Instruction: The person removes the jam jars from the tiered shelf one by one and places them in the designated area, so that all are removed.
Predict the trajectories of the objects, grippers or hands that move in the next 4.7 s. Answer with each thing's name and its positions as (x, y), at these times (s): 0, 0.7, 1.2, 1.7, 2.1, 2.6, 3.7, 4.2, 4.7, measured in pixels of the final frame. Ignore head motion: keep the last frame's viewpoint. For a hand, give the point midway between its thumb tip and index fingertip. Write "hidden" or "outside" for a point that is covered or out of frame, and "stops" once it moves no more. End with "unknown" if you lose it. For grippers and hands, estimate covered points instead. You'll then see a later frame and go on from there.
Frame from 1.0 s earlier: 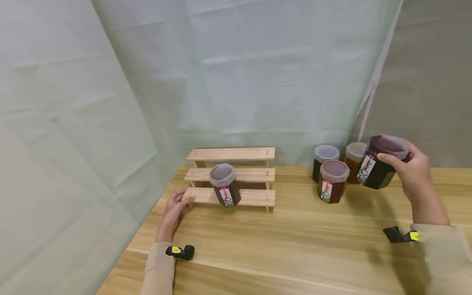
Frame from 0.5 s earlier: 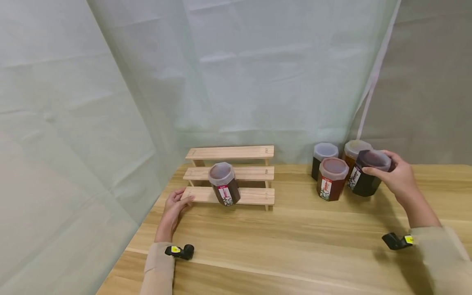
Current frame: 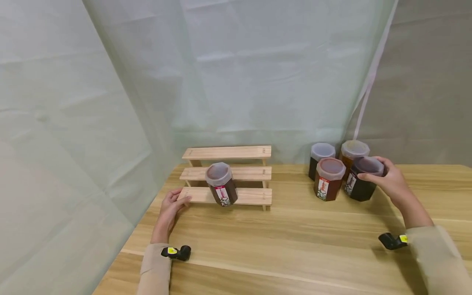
right hand: (357, 167) (357, 166) (356, 166) (359, 162) (365, 153) (329, 153) (229, 167) (210, 170) (208, 175)

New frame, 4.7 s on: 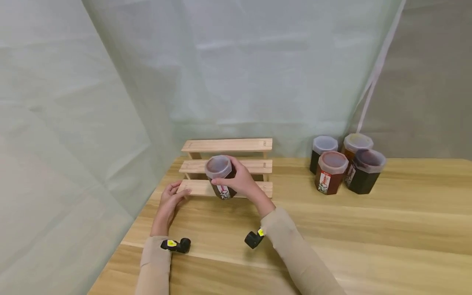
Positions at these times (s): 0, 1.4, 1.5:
dark brown jam jar with pink and white label: (221, 177) (234, 166) (245, 161)
right hand: (208, 169) (221, 156) (234, 151)

